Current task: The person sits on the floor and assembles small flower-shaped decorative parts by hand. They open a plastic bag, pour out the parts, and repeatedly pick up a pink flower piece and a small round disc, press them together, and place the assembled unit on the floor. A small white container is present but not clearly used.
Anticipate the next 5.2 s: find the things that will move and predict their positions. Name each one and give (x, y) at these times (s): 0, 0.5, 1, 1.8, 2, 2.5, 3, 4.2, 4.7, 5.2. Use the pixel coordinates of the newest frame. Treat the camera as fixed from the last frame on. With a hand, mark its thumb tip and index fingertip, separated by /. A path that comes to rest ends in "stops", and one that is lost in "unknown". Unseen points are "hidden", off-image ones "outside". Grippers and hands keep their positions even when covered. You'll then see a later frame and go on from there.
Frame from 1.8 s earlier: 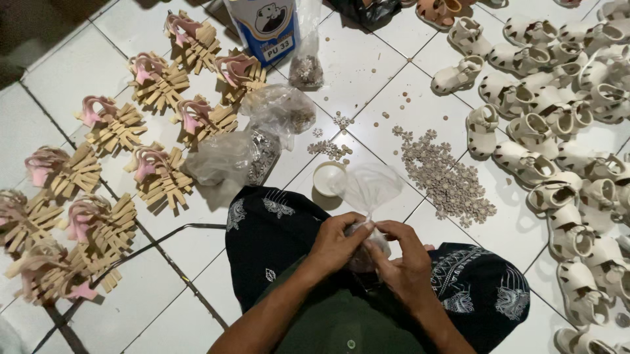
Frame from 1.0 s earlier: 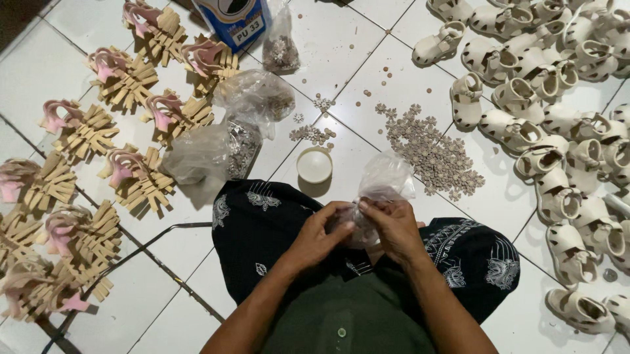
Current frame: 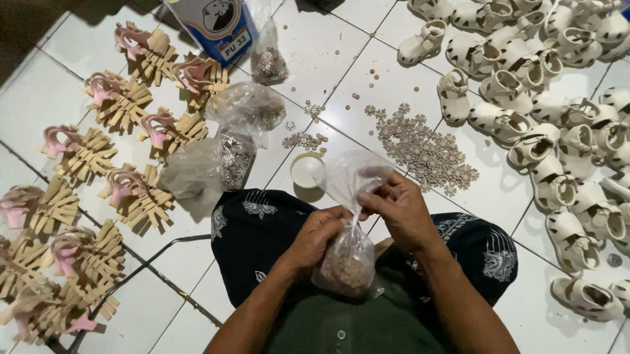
knotted clear plastic bag of pink flower pieces: (348, 254) (373, 203) (364, 243) (364, 240) (361, 236) (368, 260) (367, 235) (365, 192) (358, 213) (354, 197)
left hand: (346, 223)/(360, 224) (360, 183)/(366, 179) (358, 201)/(368, 207) (364, 197)/(364, 201) (363, 197)/(361, 196) (361, 204)/(366, 214) (363, 197)/(366, 200) (360, 206)/(352, 198) (359, 193)/(356, 187) (344, 195)/(343, 196)
right hand: (363, 197)/(362, 179) (394, 141)/(410, 124) (376, 204)/(371, 186) (372, 201)/(375, 186) (373, 200)/(369, 189) (381, 217)/(376, 200) (374, 209)/(379, 187) (359, 209)/(368, 199) (360, 200)/(361, 192) (349, 203)/(353, 196)

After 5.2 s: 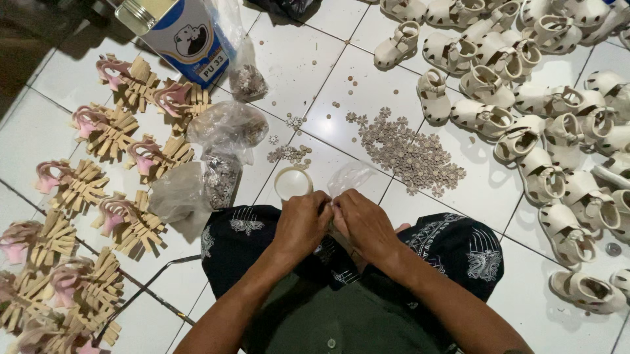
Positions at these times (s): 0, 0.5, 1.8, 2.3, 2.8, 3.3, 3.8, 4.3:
knotted clear plastic bag of pink flower pieces: (340, 206) (341, 222) (343, 221) (345, 213) (347, 206) (349, 202) (353, 190) (354, 209)
left hand: (329, 206)/(329, 206) (333, 217)/(330, 217) (337, 210)/(331, 209) (343, 205)/(334, 198) (345, 193)/(340, 195) (351, 195)/(341, 199) (352, 189)/(345, 190) (352, 198)/(346, 198)
right hand: (335, 213)/(339, 206) (339, 223)/(341, 217) (354, 210)/(346, 202) (351, 206)/(354, 201) (346, 195)/(357, 191) (352, 201)/(358, 192) (354, 194)/(358, 184) (356, 203)/(363, 197)

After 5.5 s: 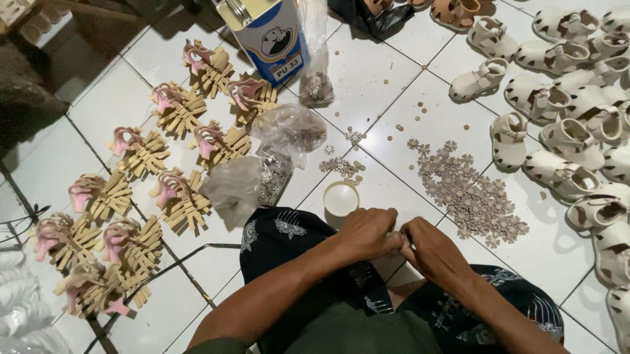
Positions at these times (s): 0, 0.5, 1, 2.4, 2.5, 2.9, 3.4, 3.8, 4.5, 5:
knotted clear plastic bag of pink flower pieces: (395, 244) (393, 245) (391, 245) (389, 247) (391, 242) (395, 243) (399, 241) (414, 247) (422, 217) (405, 195)
left hand: (397, 237)/(388, 230) (395, 234)/(387, 236) (394, 238)/(383, 238) (394, 230)/(389, 230) (393, 232)/(386, 236) (375, 227)/(380, 217) (393, 245)/(397, 229) (396, 238)/(404, 207) (413, 224)/(414, 218) (418, 229)/(421, 214)
right hand: (399, 245)/(409, 237) (399, 237)/(401, 235) (397, 250)/(406, 239) (391, 245)/(400, 232) (393, 243)/(404, 234) (424, 215)/(421, 210) (434, 243)/(429, 245) (425, 246)/(417, 233) (421, 225)/(424, 212) (423, 216)/(425, 209)

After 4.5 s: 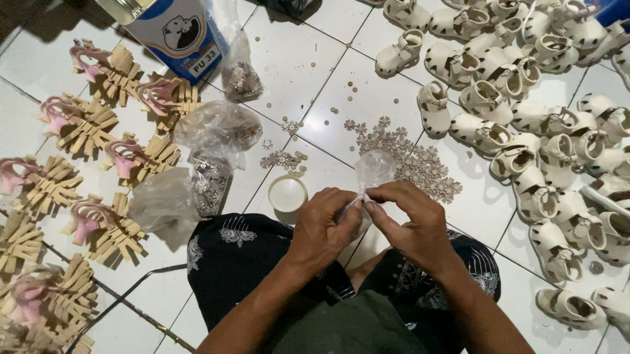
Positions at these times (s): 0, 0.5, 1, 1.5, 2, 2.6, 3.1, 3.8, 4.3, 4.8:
knotted clear plastic bag of pink flower pieces: (366, 199) (346, 180) (348, 181) (349, 193) (342, 221) (352, 204) (343, 221) (345, 230) (341, 201) (343, 217)
left hand: (359, 207)/(359, 202) (362, 212)/(363, 197) (348, 200)/(338, 203) (344, 201)/(339, 203) (336, 212)/(329, 217) (346, 194)/(337, 199) (344, 207)/(335, 211) (340, 218)/(334, 222) (340, 200)/(334, 203) (339, 208)/(334, 210)
right hand: (366, 207)/(366, 194) (368, 197)/(369, 189) (350, 210)/(353, 197) (348, 206)/(354, 198) (347, 216)/(354, 209) (351, 199)/(358, 191) (352, 217)/(349, 200) (348, 225)/(350, 215) (347, 213)/(353, 201) (350, 212)/(353, 205)

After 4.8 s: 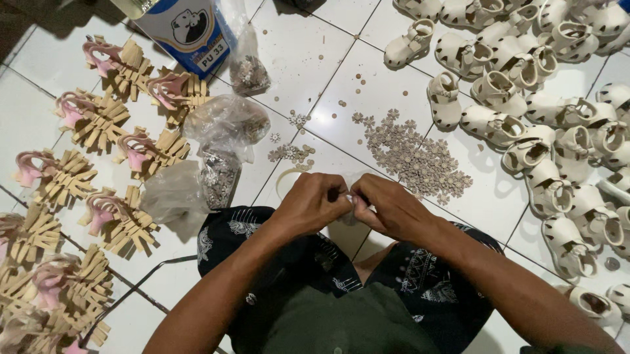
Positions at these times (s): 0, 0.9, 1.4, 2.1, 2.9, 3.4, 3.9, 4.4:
knotted clear plastic bag of pink flower pieces: (350, 210) (350, 216) (353, 204) (356, 188) (348, 215) (355, 204) (354, 208) (354, 190)
left hand: (346, 201)/(341, 203) (348, 197)/(339, 198) (351, 195)/(349, 198) (351, 192)/(338, 198) (348, 201)/(338, 208) (352, 193)/(349, 198) (352, 193)/(344, 194) (353, 188)/(343, 188)
right hand: (357, 205)/(360, 198) (356, 207)/(363, 197) (363, 194)/(360, 190) (360, 196)/(365, 189) (374, 207)/(368, 198) (362, 195)/(363, 189) (361, 197)/(360, 187) (356, 193)/(366, 184)

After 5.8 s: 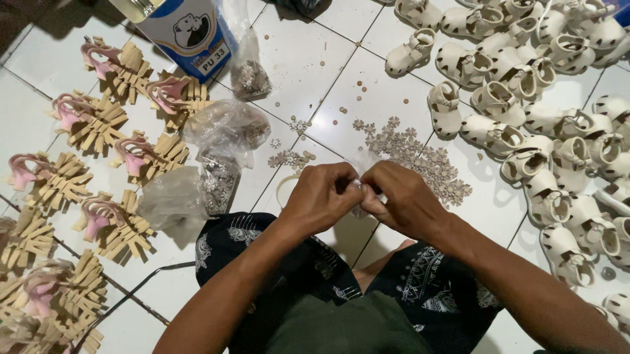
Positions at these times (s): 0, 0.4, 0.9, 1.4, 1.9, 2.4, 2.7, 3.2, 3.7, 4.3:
knotted clear plastic bag of pink flower pieces: (358, 202) (356, 207) (343, 225) (354, 197) (353, 212) (354, 208) (350, 222) (351, 203) (348, 212) (353, 208)
left hand: (358, 189)/(356, 192) (357, 197)/(351, 197) (345, 206)/(336, 209) (356, 187)/(345, 193) (354, 197)/(346, 198) (351, 200)/(345, 205) (350, 203)/(346, 205) (351, 193)/(346, 201) (351, 192)/(346, 200) (361, 189)/(357, 188)
right hand: (361, 197)/(371, 187) (360, 201)/(367, 195) (358, 218)/(354, 200) (353, 194)/(365, 185) (368, 201)/(364, 192) (361, 204)/(368, 197) (365, 206)/(360, 199) (361, 211)/(362, 204) (366, 198)/(369, 189) (365, 192)/(370, 184)

